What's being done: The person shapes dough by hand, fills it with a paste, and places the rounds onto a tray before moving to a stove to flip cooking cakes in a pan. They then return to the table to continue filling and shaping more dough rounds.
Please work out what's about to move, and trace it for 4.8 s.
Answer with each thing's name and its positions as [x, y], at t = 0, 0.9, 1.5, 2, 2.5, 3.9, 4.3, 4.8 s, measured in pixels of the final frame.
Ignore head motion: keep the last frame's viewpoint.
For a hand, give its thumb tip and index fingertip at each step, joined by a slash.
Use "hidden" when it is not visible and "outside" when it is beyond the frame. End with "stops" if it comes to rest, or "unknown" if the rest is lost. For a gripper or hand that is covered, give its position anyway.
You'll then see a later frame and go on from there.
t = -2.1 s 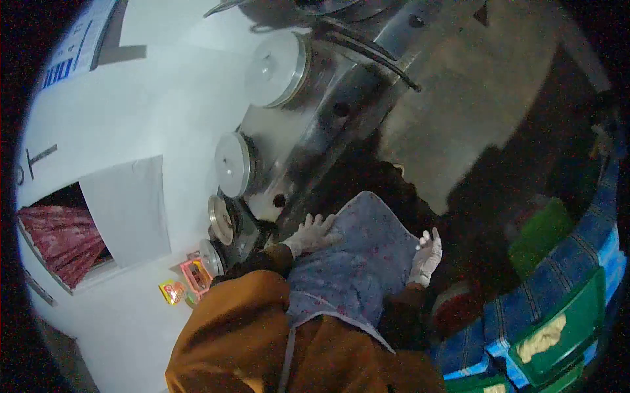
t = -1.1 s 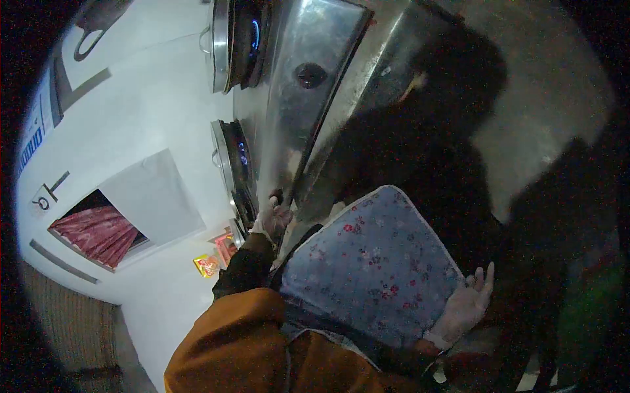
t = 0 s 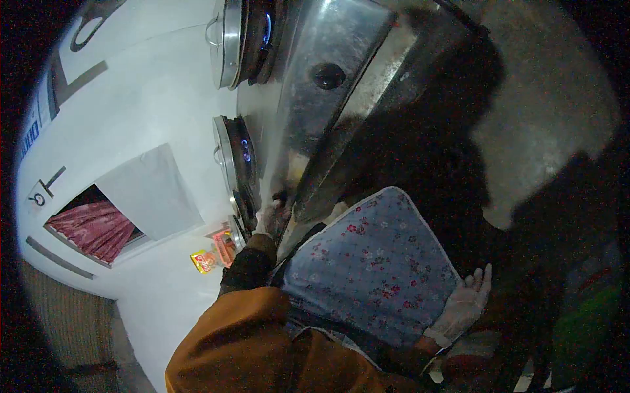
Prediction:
large round aluminium lid: [224, 157] [224, 157] [224, 157] [224, 157] [224, 157] [224, 157] [234, 154] [222, 192]
black stove knob: [280, 198] [278, 200] [278, 199] [278, 199] [279, 199] [252, 212] hidden hidden
left hand: [277, 203]/[280, 201] [277, 202]/[277, 202] [277, 201]/[277, 200] [277, 201]/[277, 199] [275, 202]/[278, 199] [207, 168]/[221, 171] [225, 156]/[229, 152] [218, 197]/[221, 195]
right hand: [488, 281]/[491, 266] [490, 286]/[491, 269] [490, 286]/[491, 270] [490, 286]/[491, 269] [490, 286]/[490, 269] [390, 339]/[414, 303] [332, 316]/[350, 297] [284, 278]/[301, 263]

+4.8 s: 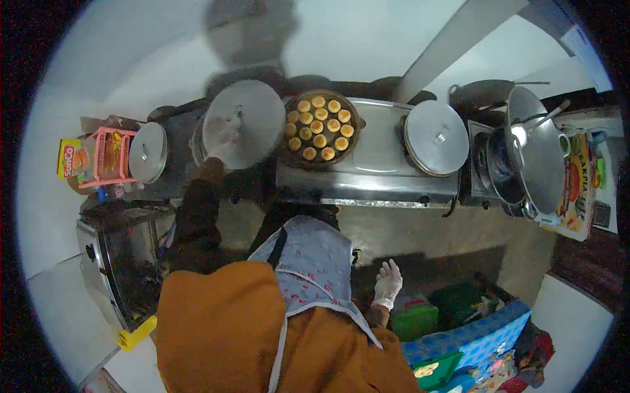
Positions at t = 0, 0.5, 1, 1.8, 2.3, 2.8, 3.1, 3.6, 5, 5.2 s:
large round aluminium lid: [243, 124] [197, 136] [199, 140] [194, 161] [220, 142] stops
small metal spatula: hidden hidden hidden hidden [335, 148] [332, 150] [331, 142] [338, 128] [324, 124] [325, 118]
left hand: [236, 126]/[231, 122] [197, 138]/[195, 135] [190, 144]/[190, 144] [188, 161]/[188, 161] [216, 140]/[214, 138] [249, 151]/[246, 146] [301, 130]/[300, 118] [309, 118]/[305, 103] [296, 119]/[295, 114] [294, 111]/[292, 103]
right hand: [396, 266]/[392, 260] [387, 263]/[383, 259] [332, 210]/[334, 204] [242, 149]/[244, 132] [334, 162]/[342, 154] [333, 162]/[341, 155] [333, 152]/[338, 145] [337, 135]/[343, 127] [324, 134]/[329, 125] [320, 126]/[326, 118]

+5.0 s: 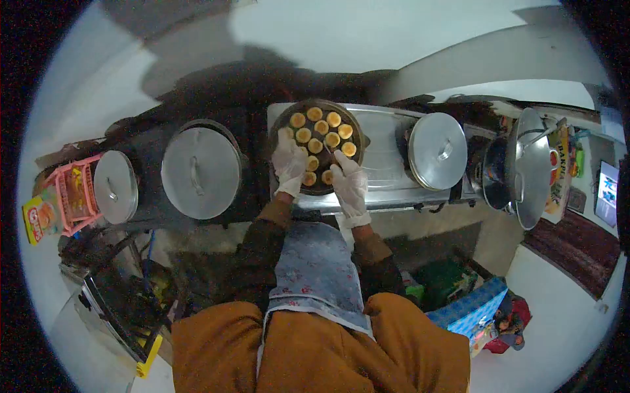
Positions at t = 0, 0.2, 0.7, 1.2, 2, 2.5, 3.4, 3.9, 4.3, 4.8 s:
small metal spatula: [330, 151] [329, 142] [338, 131] [351, 139] [363, 158] [366, 167] [365, 174] [360, 178] [367, 187] [349, 194]
left hand: [293, 143]/[290, 135] [290, 133]/[286, 122] [300, 127]/[296, 116] [314, 126]/[312, 119] [342, 137]/[339, 131] [345, 156]/[344, 152] [342, 159]/[340, 152] [336, 163]/[334, 159] [324, 167]/[319, 154] [324, 179]/[319, 165]
right hand: [331, 165]/[335, 152] [324, 153]/[330, 141] [334, 145]/[340, 135] [349, 150]/[355, 139] [362, 167]/[366, 156] [364, 178]/[368, 167] [362, 186]/[365, 174] [358, 188]/[361, 179] [367, 198]/[371, 188] [351, 207]/[353, 197]

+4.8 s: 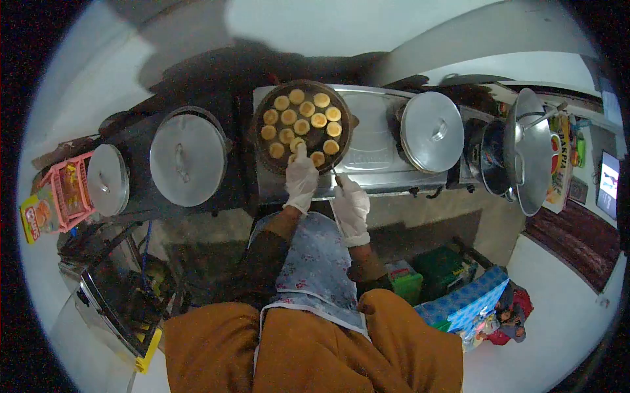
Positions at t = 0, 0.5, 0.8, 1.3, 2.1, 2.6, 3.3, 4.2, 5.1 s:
small metal spatula: [336, 175] [326, 174] [313, 173] [303, 161] [299, 162] [306, 153] [305, 151] [286, 141] [285, 143]
small round golden cake: [297, 145] [296, 145] [296, 145] [295, 145] [274, 147] stops
small round golden cake: [317, 158] [310, 152] [307, 148] [307, 148] [307, 148] [302, 141] stops
left hand: [309, 160]/[305, 146] [287, 159]/[283, 154] [289, 158]/[284, 153] [266, 159]/[260, 148] [260, 149]/[253, 137] [265, 147]/[260, 135] [264, 138]/[256, 129] [244, 130]/[242, 124] [247, 130]/[245, 126]
right hand: [338, 189]/[340, 178] [330, 190]/[332, 180] [318, 188]/[322, 178] [310, 178]/[315, 163] [305, 179]/[307, 166] [308, 170]/[312, 158] [306, 166]/[311, 151] [290, 154]/[294, 140] [287, 161]/[291, 148]

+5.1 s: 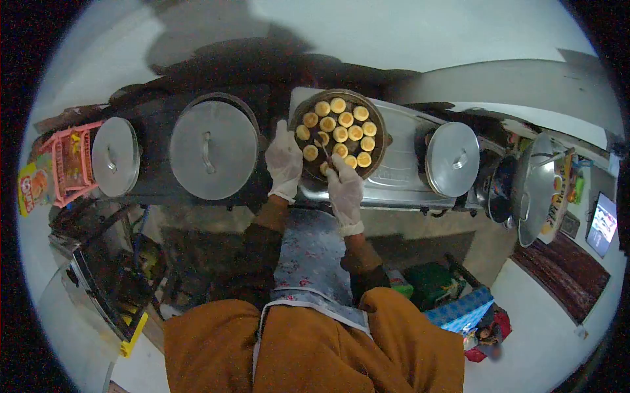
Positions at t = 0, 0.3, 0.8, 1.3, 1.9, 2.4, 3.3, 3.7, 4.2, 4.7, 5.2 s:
small metal spatula: [326, 152] [326, 152] [327, 155] [322, 148] [330, 148] [315, 153] [316, 152] [323, 153] [333, 136] [334, 142] [395, 174]
left hand: [291, 133]/[289, 129] [299, 133]/[295, 125] [297, 135]/[306, 115] [303, 135]/[314, 124] [270, 122]/[271, 104] [280, 130]/[278, 120] [282, 135]/[278, 126] [286, 134]/[282, 125] [303, 129]/[298, 112] [299, 121]/[293, 112] [304, 123]/[300, 109]
right hand: [326, 171]/[331, 158] [328, 169]/[335, 155] [341, 172]/[338, 157] [332, 160]/[328, 147] [343, 163]/[344, 150] [326, 169]/[330, 157] [328, 168]/[331, 159] [337, 169]/[338, 159] [340, 152]/[346, 141] [342, 157]/[344, 147] [393, 187]/[396, 180]

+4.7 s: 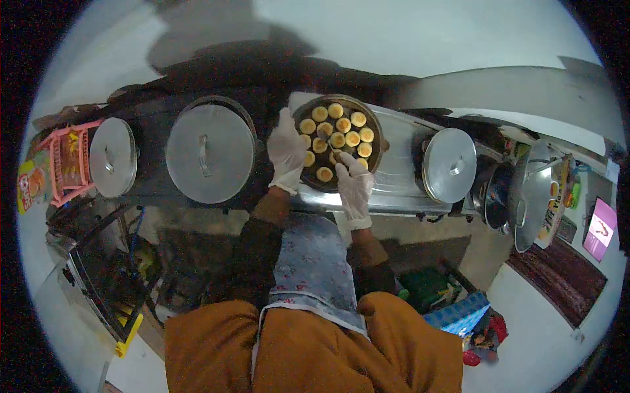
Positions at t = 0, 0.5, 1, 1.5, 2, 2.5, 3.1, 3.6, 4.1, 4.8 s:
large round aluminium lid: [210, 154] [210, 154] [210, 154] [210, 151] [187, 149] [199, 155] [212, 152] [222, 171] hidden hidden
small metal spatula: [331, 148] [392, 180] [321, 182] [312, 218] [274, 211] [246, 174] hidden hidden hidden hidden
left hand: [296, 127]/[290, 118] [301, 129]/[298, 115] [312, 198]/[311, 185] [213, 157]/[210, 153] [179, 159]/[175, 157] [191, 159]/[188, 160] [207, 159]/[202, 155] [221, 162]/[207, 141] [362, 336]/[379, 332] [373, 367]/[377, 366]
right hand: [339, 163]/[341, 153] [389, 193]/[393, 186] [329, 211]/[331, 196] [315, 247]/[319, 229] [280, 234]/[282, 218] [241, 204]/[247, 184] [247, 202]/[256, 189] [310, 282]/[312, 276] [324, 372]/[325, 366] [353, 384]/[354, 382]

